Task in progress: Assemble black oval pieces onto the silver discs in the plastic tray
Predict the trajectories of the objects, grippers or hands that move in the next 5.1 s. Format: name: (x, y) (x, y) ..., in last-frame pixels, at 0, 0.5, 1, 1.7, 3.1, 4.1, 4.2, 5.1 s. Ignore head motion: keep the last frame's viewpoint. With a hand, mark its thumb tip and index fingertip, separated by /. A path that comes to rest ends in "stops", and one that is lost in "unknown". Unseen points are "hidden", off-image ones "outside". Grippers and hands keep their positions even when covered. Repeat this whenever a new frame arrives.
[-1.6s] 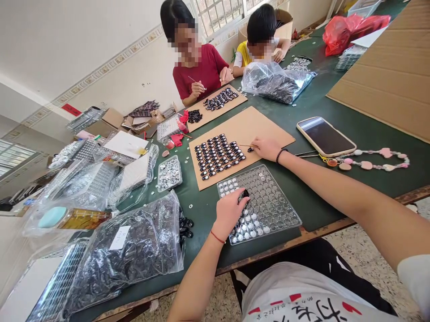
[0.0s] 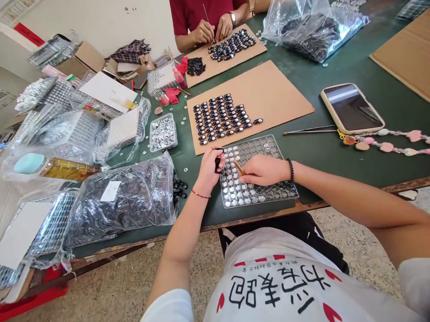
wooden pick-up stick: (240, 168) (248, 146) (242, 150) (244, 180) (257, 148) (262, 132) (264, 126) (258, 147)
black oval piece with silver disc: hidden hidden hidden hidden (216, 156) (222, 156) (211, 153) (232, 156)
left hand: (222, 152)/(221, 149) (231, 151)/(229, 156) (236, 168)/(237, 166) (240, 171)/(241, 165) (226, 151)/(226, 154) (234, 154)/(233, 151) (220, 147)/(219, 144) (240, 160)/(238, 154)
right hand: (240, 180)/(248, 181) (241, 153)/(241, 155) (238, 156)/(241, 158) (250, 196)/(256, 196) (248, 151)/(243, 150) (249, 137)/(249, 138) (253, 130)/(254, 132) (248, 150)/(246, 150)

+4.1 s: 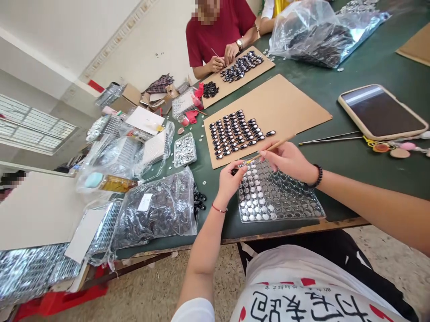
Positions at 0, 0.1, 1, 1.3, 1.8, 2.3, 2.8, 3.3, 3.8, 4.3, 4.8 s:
wooden pick-up stick: (272, 147) (272, 141) (270, 161) (268, 166) (268, 167) (267, 167) (262, 156) (251, 158) (268, 110) (266, 123) (252, 142)
black oval piece with silver disc: (235, 170) (225, 168) (245, 170) (244, 169) (244, 170) (244, 171) (245, 169) (250, 172) (266, 122) (266, 129) (267, 128)
bunch of black oval pieces: hidden hidden (238, 175) (237, 174) (238, 175) (238, 175) (241, 176) (245, 178) (227, 173) (232, 179) (233, 180)
left hand: (247, 167)/(246, 163) (233, 161)/(233, 158) (253, 172)/(251, 166) (251, 172)/(251, 164) (252, 173)/(252, 165) (252, 172)/(253, 167) (248, 169)/(252, 166) (260, 174)/(259, 167) (221, 165)/(222, 163) (228, 163)/(232, 161) (231, 163)/(235, 163)
right hand: (259, 152)/(260, 152) (262, 145)/(264, 146) (259, 163)/(258, 163) (261, 168)/(259, 169) (260, 170)/(259, 171) (256, 171)/(256, 172) (255, 156)/(265, 166) (253, 169)/(252, 168) (269, 121)/(268, 121) (266, 125)/(268, 127) (250, 151)/(254, 161)

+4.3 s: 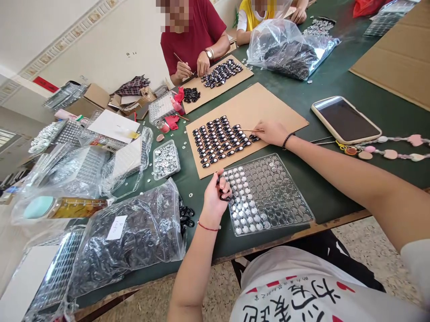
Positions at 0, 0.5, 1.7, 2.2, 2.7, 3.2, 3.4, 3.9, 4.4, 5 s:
wooden pick-up stick: (252, 131) (244, 152) (251, 171) (260, 163) (265, 154) (267, 157) (268, 158) (266, 159) (268, 158) (270, 154)
black oval piece with silver disc: hidden hidden (237, 187) (233, 186) (232, 184) (231, 185) (231, 185) (235, 184) (232, 184) (186, 176)
bunch of black oval pieces: (223, 191) (225, 192) hidden hidden hidden hidden hidden hidden hidden (191, 185)
left hand: (218, 173)/(223, 171) (222, 173)/(226, 173) (245, 182)/(243, 184) (246, 181)/(244, 182) (244, 178)/(241, 173) (244, 180)/(242, 175) (244, 181)/(242, 176) (247, 181)/(246, 175) (245, 179)/(242, 174) (181, 164)/(190, 164)
right hand: (253, 133)/(254, 134) (243, 162)/(246, 171) (248, 176)/(247, 175) (250, 169)/(252, 170) (250, 162)/(252, 165) (250, 166)/(254, 169) (251, 168)/(254, 170) (252, 168)/(254, 170) (254, 166)/(255, 170) (256, 161)/(257, 165)

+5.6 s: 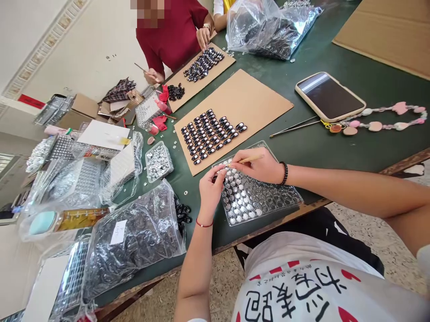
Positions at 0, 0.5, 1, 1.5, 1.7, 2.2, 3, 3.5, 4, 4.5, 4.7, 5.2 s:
wooden pick-up stick: (245, 160) (244, 161) (244, 161) (241, 166) (239, 162) (239, 154) (245, 167) (244, 168) (244, 172) (241, 165) (239, 155) (232, 155)
black oval piece with silver disc: (216, 176) (219, 178) (214, 177) (213, 176) (213, 177) (210, 173) (225, 174) (226, 175) (226, 176) (224, 176) (225, 177) (226, 172)
left hand: (224, 170)/(225, 167) (230, 173)/(229, 169) (223, 169)/(224, 172) (222, 168)/(222, 171) (224, 169)/(224, 171) (220, 167)/(217, 171) (232, 177)/(231, 168) (233, 177)/(233, 169) (233, 177)/(234, 170) (229, 173)/(233, 170) (230, 173)/(233, 172) (226, 171)/(234, 168)
right hand: (232, 166)/(234, 166) (232, 166)/(235, 166) (231, 167)/(233, 166) (230, 170)/(231, 167) (231, 165)/(231, 164) (228, 161)/(229, 158) (234, 174)/(234, 176) (234, 173)/(234, 175) (234, 176)/(235, 179) (230, 171)/(233, 174) (231, 153)/(239, 164) (227, 175)/(230, 168)

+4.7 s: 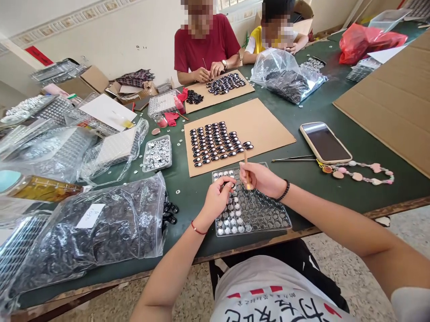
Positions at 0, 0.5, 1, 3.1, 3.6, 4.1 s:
wooden pick-up stick: (247, 168) (239, 167) (237, 168) hidden hidden (252, 135)
black oval piece with silver disc: (226, 185) (228, 181) (227, 179) (246, 141) stops
bunch of black oval pieces: hidden (226, 197) hidden (211, 182) (208, 184) (208, 185)
left hand: (232, 183)/(235, 183) (230, 180)/(236, 179) (229, 181)/(230, 175) (210, 174)/(214, 172) (208, 172)/(213, 171) (210, 170)/(208, 176)
right hand: (240, 164)/(244, 177) (230, 183)/(233, 178) (233, 183)/(230, 175) unknown

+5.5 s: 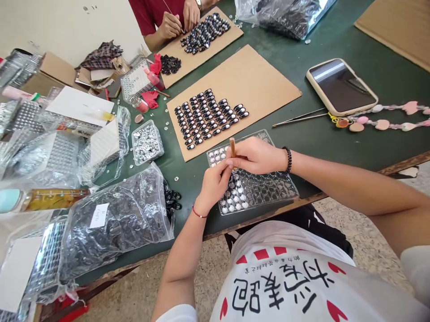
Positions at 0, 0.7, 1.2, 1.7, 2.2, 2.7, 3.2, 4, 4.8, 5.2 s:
wooden pick-up stick: (232, 148) (235, 147) (235, 151) (239, 163) (239, 157) (245, 144) (248, 134) (237, 163) (248, 142) (198, 111)
bunch of black oval pieces: hidden hidden hidden (205, 166) (203, 166) (204, 168) (207, 165) (219, 176) (214, 174) (221, 169)
left hand: (234, 167)/(233, 173) (223, 159)/(223, 162) (226, 161)/(229, 168) (213, 155)/(216, 162) (211, 155)/(213, 159) (213, 156)/(214, 161) (217, 156)/(215, 148) (218, 156)/(225, 170) (217, 157)/(221, 155) (230, 166)/(235, 166)
right hand: (227, 163)/(236, 165) (224, 159)/(228, 159) (225, 160)/(232, 160) (225, 165)/(228, 162) (225, 160)/(229, 157) (226, 153)/(231, 153) (231, 144)/(233, 144) (227, 163)/(220, 160) (234, 139)/(231, 141) (182, 112)/(181, 116)

